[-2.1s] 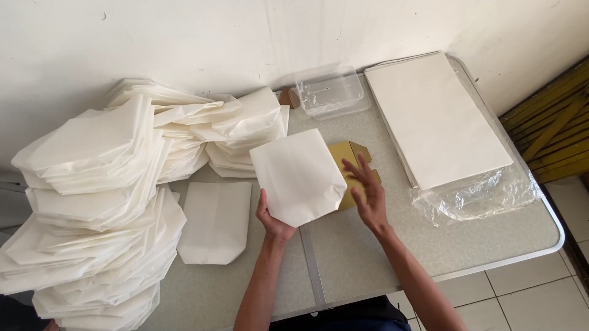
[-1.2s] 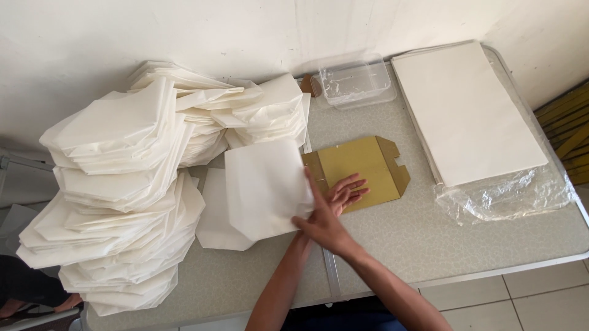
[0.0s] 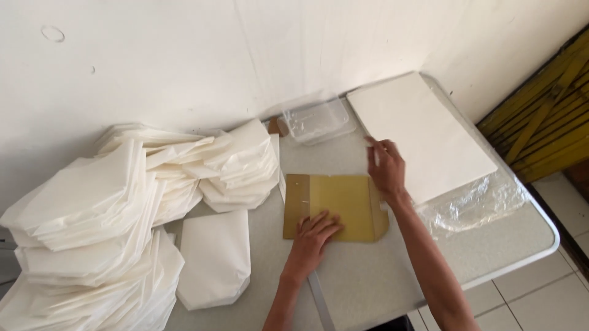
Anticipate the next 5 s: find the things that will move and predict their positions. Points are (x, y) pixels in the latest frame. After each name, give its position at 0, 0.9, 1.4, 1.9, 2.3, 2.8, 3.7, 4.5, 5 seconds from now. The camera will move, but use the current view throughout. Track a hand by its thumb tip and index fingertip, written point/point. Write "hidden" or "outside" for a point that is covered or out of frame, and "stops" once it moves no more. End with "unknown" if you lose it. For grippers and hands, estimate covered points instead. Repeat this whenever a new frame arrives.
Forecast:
gold cardboard template: (335, 208) (352, 200) (354, 187) (323, 170) (353, 177) (340, 194) (330, 197) stops
white paper sheet: (421, 136) (435, 135) (417, 137) (374, 186) (285, 209) (325, 205) (330, 217) stops
left hand: (328, 238)/(343, 225) (382, 272)/(365, 218) (340, 236)/(354, 224) (323, 241)/(332, 232) (343, 233)/(354, 224) (324, 233)/(320, 194) (302, 214)/(295, 193) (308, 209)/(294, 190) (312, 210)/(295, 187)
right hand: (371, 147)/(367, 136) (394, 148)/(393, 147) (381, 149)/(377, 143) (340, 190)/(344, 186) (362, 176)/(364, 184) (355, 171)/(347, 159) (347, 180)/(346, 164) (350, 178)/(362, 151) (350, 177)/(356, 155)

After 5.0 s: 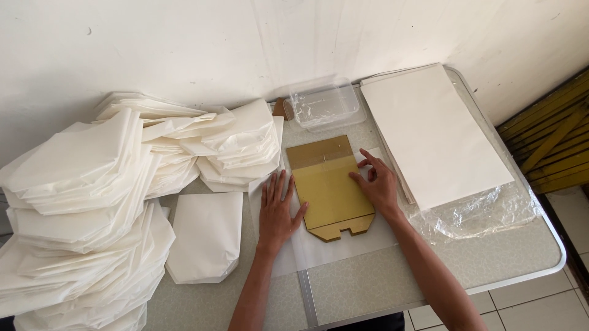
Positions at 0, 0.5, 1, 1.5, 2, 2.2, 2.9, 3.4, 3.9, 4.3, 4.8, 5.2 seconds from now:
left hand: (308, 202)/(294, 177) (305, 201)/(293, 176) (305, 201)/(292, 176) (303, 199)/(291, 176) (303, 201)/(290, 176) (301, 200)/(289, 177) (303, 202)/(291, 178) (303, 200)/(291, 178) (304, 201)/(291, 178) (300, 200)/(291, 180) (300, 199)/(291, 180) (328, 219)/(320, 188)
right hand: (352, 172)/(362, 149) (350, 177)/(362, 151) (351, 177)/(362, 153) (352, 176)/(359, 156) (354, 175)/(358, 158) (352, 177)/(357, 159) (354, 173)/(358, 158) (353, 174)/(355, 163) (354, 174)/(356, 165) (352, 173)/(355, 163) (353, 175)/(356, 165) (363, 173)/(364, 159)

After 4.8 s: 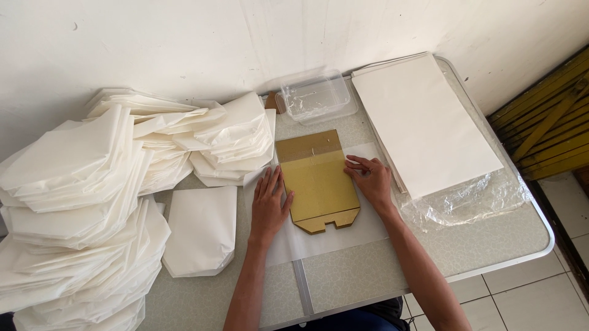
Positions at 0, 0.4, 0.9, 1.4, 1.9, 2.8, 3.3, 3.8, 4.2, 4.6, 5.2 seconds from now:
left hand: (293, 192)/(284, 173) (321, 210)/(313, 180) (317, 211)/(312, 179) (316, 210)/(311, 179) (318, 209)/(312, 179) (333, 163)/(337, 152) (332, 162)/(339, 154) (332, 163)/(338, 157) (345, 177)/(343, 152) (357, 189)/(335, 158) (365, 215)/(357, 192)
right hand: (345, 167)/(348, 156) (355, 164)/(356, 150) (367, 173)/(382, 147) (342, 177)/(357, 144) (320, 186)/(322, 161) (325, 189)/(345, 148) (337, 159)/(353, 120) (349, 217)/(364, 153) (360, 250)/(360, 176) (346, 162)/(351, 131) (336, 159)/(334, 124)

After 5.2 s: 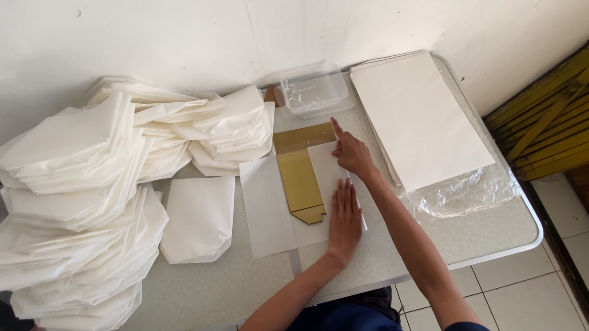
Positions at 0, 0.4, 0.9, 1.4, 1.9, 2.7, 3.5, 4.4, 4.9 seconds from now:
left hand: (360, 209)/(353, 186) (384, 244)/(365, 212) (382, 257)/(376, 237) (248, 182)/(238, 185) (260, 173)/(260, 174) (309, 160)/(310, 162) (317, 177)/(309, 156) (328, 185)/(312, 155) (331, 188)/(309, 154)
right hand: (333, 154)/(332, 120) (337, 155)/(336, 118) (338, 156)/(336, 120) (339, 152)/(330, 134) (341, 155)/(330, 138) (339, 154)/(330, 138) (333, 154)/(330, 138) (329, 157)/(332, 137) (313, 165)/(313, 130)

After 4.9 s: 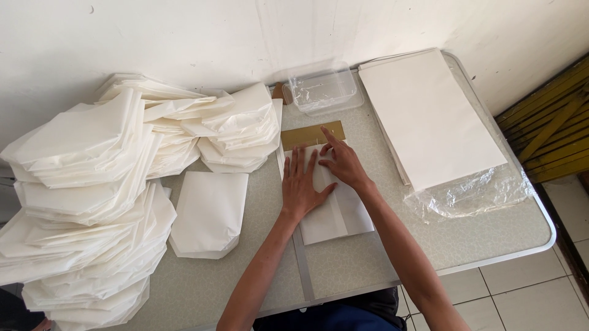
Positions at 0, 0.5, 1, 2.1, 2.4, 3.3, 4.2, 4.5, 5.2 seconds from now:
left hand: (339, 185)/(317, 150) (327, 183)/(313, 165) (337, 221)/(323, 191) (317, 160)/(323, 149) (325, 168)/(325, 148) (319, 183)/(322, 171) (316, 180)/(321, 168) stops
right hand: (320, 162)/(321, 127) (321, 162)/(321, 125) (321, 164)/(321, 125) (326, 218)/(347, 162) (333, 238)/(351, 180) (326, 153)/(327, 135) (304, 113)/(308, 102) (303, 115)/(305, 101) (318, 114)/(316, 101)

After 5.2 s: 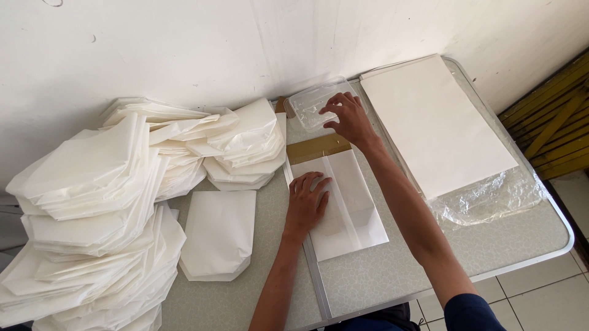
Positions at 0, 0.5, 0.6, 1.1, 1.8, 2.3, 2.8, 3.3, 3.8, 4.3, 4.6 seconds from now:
left hand: (326, 193)/(331, 181) (325, 193)/(331, 180) (326, 193)/(331, 181) (326, 192)/(331, 181) (326, 193)/(330, 181) (326, 194)/(330, 181) (327, 194)/(331, 181) (328, 192)/(332, 180) (324, 168)/(319, 154) (318, 161)/(318, 160) (314, 159)/(314, 160)
right hand: (324, 126)/(321, 114) (324, 120)/(324, 118) (323, 121)/(324, 117) (325, 125)/(325, 116) (324, 118)/(323, 120) (328, 111)/(327, 109) (328, 127)/(327, 112) (346, 168)/(329, 160) (346, 165)/(333, 155) (345, 166)/(335, 152) (344, 167)/(329, 156)

